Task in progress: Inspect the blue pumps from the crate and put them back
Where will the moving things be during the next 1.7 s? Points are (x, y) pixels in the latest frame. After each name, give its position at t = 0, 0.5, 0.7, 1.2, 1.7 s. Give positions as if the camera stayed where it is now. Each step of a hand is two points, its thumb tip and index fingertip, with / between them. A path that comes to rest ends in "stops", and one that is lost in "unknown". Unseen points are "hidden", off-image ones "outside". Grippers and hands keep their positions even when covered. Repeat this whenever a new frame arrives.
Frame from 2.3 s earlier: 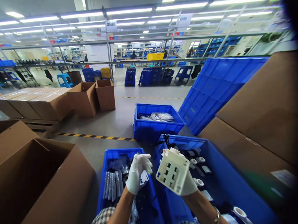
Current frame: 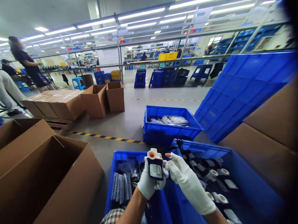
blue pump with white mounting plate: (155, 166) (152, 168) (149, 171) (158, 170) (205, 166)
left hand: (145, 156)/(164, 162) (152, 159)/(162, 167) (148, 161)/(157, 163) (166, 176)/(167, 168) (176, 174)/(190, 196)
right hand: (169, 160)/(166, 155) (165, 167)/(165, 154) (159, 188)/(156, 157) (173, 168)/(175, 167) (245, 158)/(245, 159)

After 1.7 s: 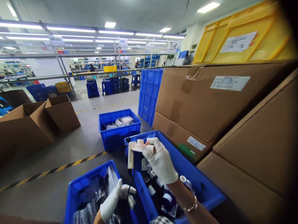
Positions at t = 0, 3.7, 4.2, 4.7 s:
blue pump with white mounting plate: (139, 157) (124, 187) stops
light blue crate of pumps: (170, 177) hidden hidden (135, 170)

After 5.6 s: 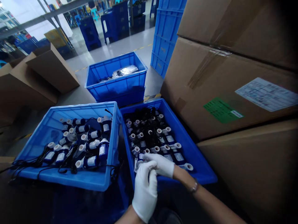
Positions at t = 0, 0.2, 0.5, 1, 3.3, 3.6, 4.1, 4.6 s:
blue pump with white mounting plate: (148, 165) (150, 163) (150, 165) (150, 170) hidden (149, 168) (144, 172) hidden
left hand: (152, 170)/(155, 165) (151, 169)/(140, 153) (144, 159)/(138, 148) (139, 148)/(149, 152) (144, 144)/(150, 145) (143, 133)/(143, 127) (140, 149)/(139, 145) (139, 151)/(138, 147)

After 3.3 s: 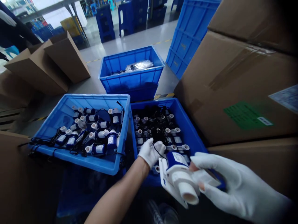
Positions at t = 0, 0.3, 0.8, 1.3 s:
blue pump with white mounting plate: hidden (157, 161) (149, 165) hidden
left hand: (153, 138)/(160, 140) (155, 127)/(155, 122) (148, 143)/(147, 140) (147, 145)/(145, 141)

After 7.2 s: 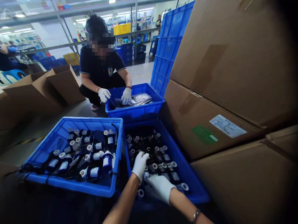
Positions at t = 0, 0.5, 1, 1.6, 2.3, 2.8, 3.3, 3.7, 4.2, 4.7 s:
blue pump with white mounting plate: (150, 181) (149, 184) (149, 191) (149, 191) (149, 191) (149, 191) (149, 191) hidden hidden hidden
blue pump with white mounting plate: hidden hidden (161, 189) (162, 175) (153, 165) (150, 165) (147, 168) (149, 174) (154, 178) (155, 178)
left hand: (150, 154)/(149, 155) (148, 161)/(148, 158) (142, 160)/(143, 160) (151, 171)/(145, 159) (141, 152)/(147, 152) (137, 148)/(146, 152) (136, 148)/(149, 151) (139, 150)/(154, 155) (138, 152)/(157, 157) (139, 153)/(157, 156)
right hand: (150, 186)/(145, 178) (148, 190)/(143, 182) (161, 186)/(157, 181) (164, 168)/(169, 173) (159, 159)/(160, 155) (164, 156)/(159, 154) (156, 177)/(159, 164) (151, 187)/(156, 168) (165, 184)/(165, 182) (157, 188)/(165, 178)

